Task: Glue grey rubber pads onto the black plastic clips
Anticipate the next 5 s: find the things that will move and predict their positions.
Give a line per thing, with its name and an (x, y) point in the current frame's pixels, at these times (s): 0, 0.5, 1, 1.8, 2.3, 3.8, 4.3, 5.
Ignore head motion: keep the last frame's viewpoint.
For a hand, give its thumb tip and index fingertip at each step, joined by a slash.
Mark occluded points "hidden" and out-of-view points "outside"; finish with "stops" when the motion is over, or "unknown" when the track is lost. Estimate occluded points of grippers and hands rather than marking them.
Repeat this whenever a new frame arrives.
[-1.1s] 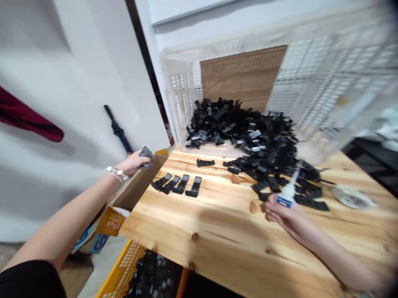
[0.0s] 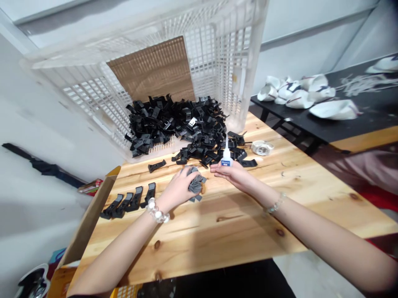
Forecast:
white glue bottle with blue label: (226, 159) (225, 162) (217, 176) (220, 173) (219, 176) (238, 152) (230, 160) (207, 185)
black plastic clip: hidden hidden hidden hidden hidden (205, 161) (195, 169) (186, 192)
small grey rubber pad: hidden hidden hidden (206, 187) (207, 188) hidden hidden (200, 199)
left hand: (200, 189)/(202, 176) (204, 207)/(198, 169) (181, 181)/(175, 164) (201, 188)/(203, 191) (206, 193)/(206, 188) (208, 161)/(201, 157) (189, 171)/(190, 167) (180, 195)/(186, 193)
right hand: (214, 170)/(217, 166) (213, 174)/(218, 171) (216, 183)/(216, 181) (209, 189)/(210, 183) (208, 189)/(210, 184) (226, 158)/(230, 160) (218, 166)/(222, 167) (198, 197)/(201, 196)

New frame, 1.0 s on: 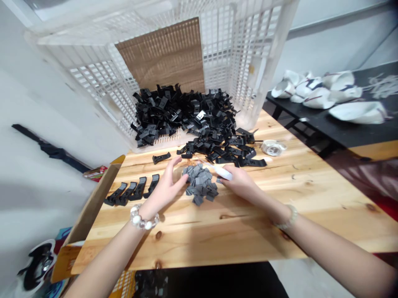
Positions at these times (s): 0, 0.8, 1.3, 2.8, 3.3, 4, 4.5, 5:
white glue bottle with blue label: (223, 173) (229, 171) (227, 174) (250, 151) (240, 158) (215, 182) (215, 188) (217, 191)
black plastic clip: hidden hidden hidden (211, 157) (201, 165) (191, 187) (195, 192) (202, 209)
small grey rubber pad: hidden (213, 184) (213, 185) hidden hidden (206, 195) (207, 199) hidden
left hand: (187, 175)/(181, 157) (207, 184)/(208, 188) (212, 189)/(211, 184) (215, 158)/(208, 152) (196, 166)/(196, 161) (185, 190)/(191, 188) (192, 199)/(198, 186) (201, 215)/(205, 217)
right hand: (221, 180)/(221, 178) (215, 187)/(217, 180) (214, 186)/(217, 181) (236, 156)/(239, 157) (227, 163)/(230, 164) (205, 194)/(207, 192) (208, 201)/(209, 197) (206, 199)/(206, 198)

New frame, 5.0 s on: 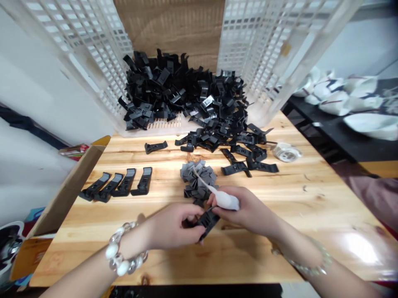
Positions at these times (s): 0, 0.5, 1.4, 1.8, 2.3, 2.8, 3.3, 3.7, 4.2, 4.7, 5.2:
white glue bottle with blue label: (226, 201) (227, 206) (224, 198) (222, 195) (231, 172) (257, 159) (266, 165) (262, 167) (264, 168) (265, 168) (267, 165)
black plastic clip: (206, 222) (204, 232) (206, 208) (205, 208) (199, 204) (199, 206) (201, 208) (202, 209) stops
left hand: (205, 230)/(208, 230) (215, 227)/(216, 243) (209, 222)/(216, 199) (206, 208)/(215, 200) (202, 200)/(208, 201) (202, 202)/(208, 202) (204, 205)/(209, 207) stops
right hand: (213, 211)/(211, 208) (209, 213)/(210, 210) (207, 211)/(214, 207) (207, 203)/(216, 197) (231, 168)/(229, 167) (254, 156)/(261, 163) (259, 154)/(267, 160) (252, 157)/(260, 159) (253, 159)/(261, 160) (255, 159)/(263, 159) (258, 158)/(267, 157)

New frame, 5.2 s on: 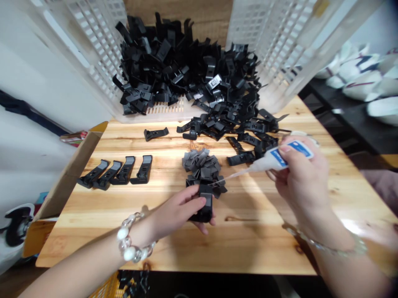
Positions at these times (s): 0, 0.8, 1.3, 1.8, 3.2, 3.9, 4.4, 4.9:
white glue bottle with blue label: (285, 156) (283, 157) (284, 153) (243, 170) (235, 186) (231, 191) (231, 188) (231, 186)
black plastic clip: (205, 204) (204, 206) (204, 205) (204, 204) (209, 210) (210, 211) (211, 213) (203, 215)
left hand: (209, 198)/(213, 201) (209, 197)/(212, 203) (210, 196)/(213, 201) (210, 195)/(212, 200) (214, 208)/(213, 209) (214, 210)/(217, 209) (215, 211)/(216, 213) (213, 198)/(208, 204)
right hand: (274, 147)/(285, 146) (272, 147)/(282, 149) (277, 142)/(283, 147) (231, 187)/(235, 168) (217, 197)/(224, 196) (218, 196)/(220, 197) (219, 199)/(218, 194) (214, 200)/(217, 194)

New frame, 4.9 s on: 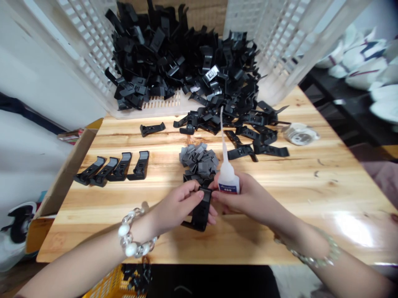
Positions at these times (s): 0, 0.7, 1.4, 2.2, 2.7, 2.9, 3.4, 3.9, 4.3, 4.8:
white glue bottle with blue label: (228, 180) (226, 180) (226, 182) (235, 173) (240, 168) stops
black plastic clip: (141, 166) (141, 166) (141, 166) (141, 166) (141, 166) (141, 166) (141, 166) (141, 166) (141, 166) (117, 164)
black plastic clip: (200, 209) (200, 214) (199, 216) (192, 202) (156, 162) (160, 163) (160, 163) (160, 163) (160, 163) (146, 157)
bunch of three black clips with grey pads: (97, 171) (97, 171) (97, 171) (97, 171) (97, 171) (99, 172) (103, 174) (43, 283) hidden hidden
small grey rubber pad: (205, 191) (203, 194) (202, 195) (192, 180) (155, 149) (164, 152) (164, 152) (164, 152) (164, 152) (153, 149)
left hand: (210, 192)/(205, 199) (214, 198)/(208, 199) (212, 197)/(208, 201) (199, 183)/(191, 186) (162, 151)/(158, 142) (144, 145)/(137, 132) (118, 180)/(118, 166) (53, 292)/(40, 267) (73, 243)/(59, 218) (147, 171)/(145, 156)
right hand: (211, 194)/(214, 188) (208, 193)/(214, 189) (208, 194)/(215, 190) (215, 183)/(221, 182) (219, 179)/(224, 178) (219, 178)/(224, 176) (218, 183)/(223, 182) (217, 184)/(224, 184) (217, 186)/(225, 188) (219, 181)/(222, 179)

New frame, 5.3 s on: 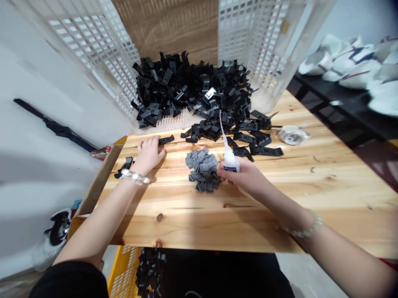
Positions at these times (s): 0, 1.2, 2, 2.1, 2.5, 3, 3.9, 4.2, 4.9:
white glue bottle with blue label: (231, 162) (225, 171) (229, 164) (229, 164) (229, 165) (225, 171) (222, 178) (221, 178) (224, 173)
black plastic clip: (165, 140) (198, 183) (196, 187) (201, 191) (202, 193) (201, 190) (203, 189) (207, 189) (200, 189)
small grey rubber pad: hidden hidden (216, 175) (213, 176) (214, 176) (210, 184) (208, 193) (208, 192) (207, 188)
left hand: (163, 148)/(160, 138) (200, 179)/(200, 175) (188, 185)/(200, 193) (189, 186)/(203, 197) (191, 188)/(205, 200) (192, 185)/(200, 176) (197, 194)/(205, 177) (204, 197)/(203, 189) (201, 185)/(206, 189)
right hand: (217, 172)/(221, 170) (223, 179)/(221, 174) (216, 177)/(219, 172) (215, 178)/(217, 173) (214, 176)/(216, 173) (209, 181)/(214, 184) (206, 190)/(213, 188) (207, 191)/(211, 189) (207, 185)/(211, 183)

